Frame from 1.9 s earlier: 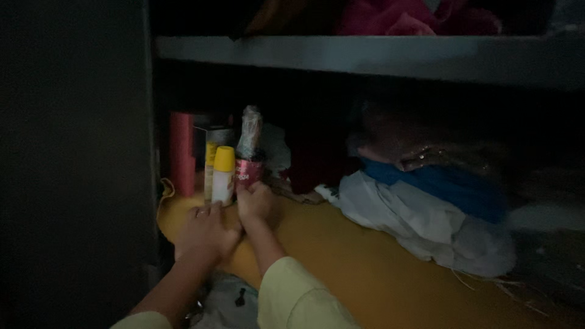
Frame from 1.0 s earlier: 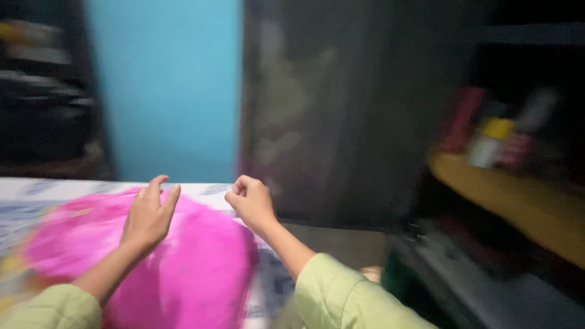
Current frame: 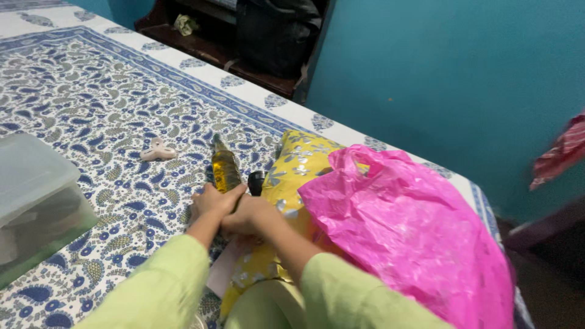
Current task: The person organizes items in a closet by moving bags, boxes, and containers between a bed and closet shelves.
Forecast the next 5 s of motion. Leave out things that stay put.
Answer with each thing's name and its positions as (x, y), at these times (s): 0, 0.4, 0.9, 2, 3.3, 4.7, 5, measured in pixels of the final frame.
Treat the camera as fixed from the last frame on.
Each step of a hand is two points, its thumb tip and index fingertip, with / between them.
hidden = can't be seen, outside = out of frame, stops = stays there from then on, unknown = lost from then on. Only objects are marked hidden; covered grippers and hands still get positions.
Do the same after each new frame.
plastic-wrapped oil bottle with green label: (226, 175) (209, 210) (296, 84) hidden hidden hidden hidden
left hand: (246, 188)/(204, 185) (218, 216)/(192, 227) (266, 125)/(230, 89) unknown
right hand: (224, 227)/(242, 215) (231, 242)/(226, 228) (301, 147)/(313, 119) unknown

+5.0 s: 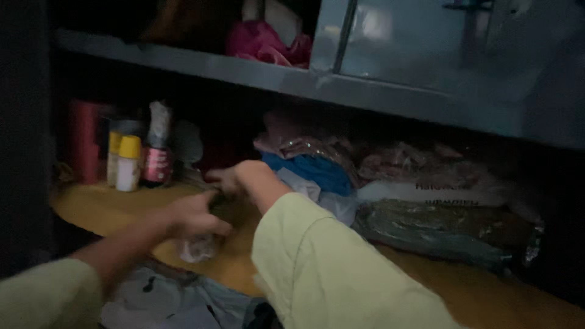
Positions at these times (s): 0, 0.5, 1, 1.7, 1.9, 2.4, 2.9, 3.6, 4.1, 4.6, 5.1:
plastic-wrapped oil bottle with green label: (212, 218) (191, 199) (213, 185) (214, 183) (213, 180) (215, 180) (205, 182) (193, 195) hidden hidden hidden
left hand: (234, 225)/(222, 195) (175, 225)/(190, 185) (221, 218)/(198, 178) (203, 209)/(192, 177) (195, 209)/(187, 177) (196, 206)/(194, 195) (177, 221)/(175, 210) outside unknown
right hand: (229, 202)/(210, 185) (198, 221)/(203, 190) (210, 187)/(223, 186) (212, 175)/(224, 165) (207, 188)/(228, 168) (210, 179)/(206, 170) (182, 212)/(200, 176) outside unknown

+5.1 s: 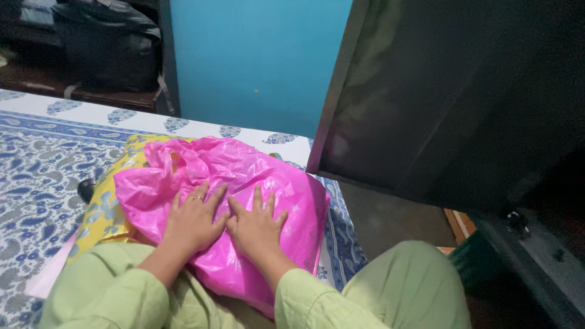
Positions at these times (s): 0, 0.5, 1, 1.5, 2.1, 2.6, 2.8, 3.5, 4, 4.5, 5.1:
bright pink plastic bag: (238, 215) (238, 215) (238, 215) (238, 215) (254, 182) (282, 222) (280, 217) (264, 183) (274, 174) (297, 181) (295, 176)
yellow bag with silver flowers: (108, 199) (108, 199) (108, 199) (120, 176) (173, 182) (228, 169) (224, 169) (172, 187) (211, 185) (247, 182) (236, 183)
pale pink bag with red lettering: (50, 270) (50, 270) (50, 270) (50, 270) (50, 270) (50, 270) (50, 270) (124, 207) (166, 187) (204, 202) (192, 198)
left hand: (226, 211)/(221, 181) (153, 172)/(123, 143) (102, 192)/(102, 204) (92, 216)/(86, 239) (169, 169)/(191, 177) (235, 174)/(212, 173) (226, 180)/(216, 168) (131, 219)/(64, 224) (189, 177)/(182, 185) (242, 182)/(236, 195) (100, 196)/(103, 204)
right hand: (228, 220)/(231, 195) (220, 220)/(222, 189) (113, 237)/(86, 206) (95, 235)/(91, 207) (161, 167)/(170, 168) (242, 168)/(245, 169) (235, 171)/(242, 171) (159, 210)/(164, 211) (166, 161)/(193, 166) (226, 173)/(215, 164) (209, 179)/(205, 175)

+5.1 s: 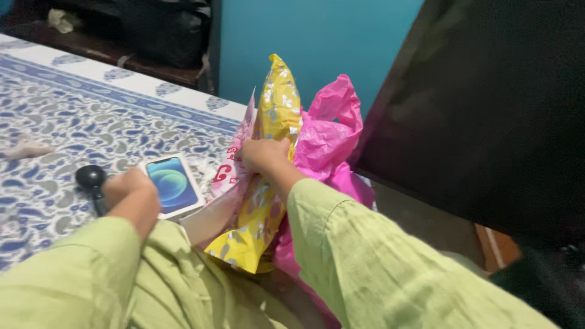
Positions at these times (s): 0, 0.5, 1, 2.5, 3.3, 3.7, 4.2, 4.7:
bright pink plastic bag: (327, 169) (304, 183) (305, 188) (286, 189) stops
yellow bag with silver flowers: (270, 169) (226, 176) (231, 176) (196, 173) stops
pale pink bag with red lettering: (229, 178) (189, 180) (190, 193) (181, 185) (157, 184) (164, 172) stops
white iPhone box: (172, 186) (165, 182) (180, 157) (368, 168) (91, 152) (48, 159) (25, 177) (25, 177)
small round clear plastic container: (18, 303) (18, 303) (18, 303) (18, 303) (18, 303) (18, 303) outside outside
left hand: (141, 167)/(143, 175) (177, 197)/(141, 206) (181, 181)/(164, 168) (360, 137)/(363, 146) (86, 154)/(79, 169) (32, 156)/outside (59, 286)/(51, 282) outside
right hand: (244, 162)/(239, 158) (188, 191)/(198, 190) (206, 203)/(204, 198) (392, 173)/(382, 183) (148, 161)/(152, 144) (153, 221)/(154, 222) (6, 309)/(14, 263) outside/(16, 256)

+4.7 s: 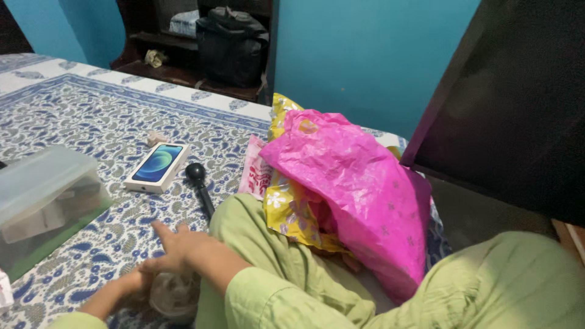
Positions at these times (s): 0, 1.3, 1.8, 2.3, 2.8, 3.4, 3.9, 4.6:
bright pink plastic bag: (355, 187) (355, 187) (355, 187) (355, 187) (355, 187) (355, 187) (350, 182) (350, 198)
small round clear plastic container: (174, 292) outside outside outside outside stops
left hand: (147, 300)/(143, 301) outside outside outside outside (521, 184)/(524, 158) (285, 163)/(257, 137) (303, 184)/(289, 174)
right hand: (148, 266)/(159, 219) outside outside outside outside outside (297, 198)/(303, 161) (297, 233)/(312, 184)

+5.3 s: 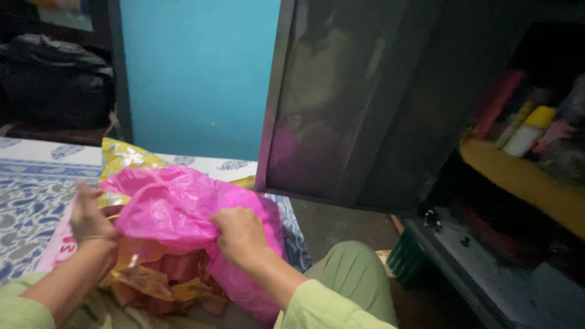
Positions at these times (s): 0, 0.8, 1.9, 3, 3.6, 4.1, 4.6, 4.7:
bright pink plastic bag: (201, 224) (214, 203) (249, 239) (252, 254) (245, 281) (251, 281) (220, 242) (209, 237)
left hand: (109, 185)/(110, 189) (148, 168)/(154, 179) (258, 192)/(252, 161) (205, 193)/(201, 183) (174, 263)/(206, 242) (187, 294)/(208, 239) (190, 188)/(198, 209) (192, 165)/(205, 184)
right hand: (224, 230)/(211, 222) (261, 169)/(253, 152) (278, 174)/(264, 178) (274, 183)/(270, 197) (303, 269)/(237, 240) (342, 323)/(278, 257) (267, 229)/(255, 197) (233, 201)/(229, 174)

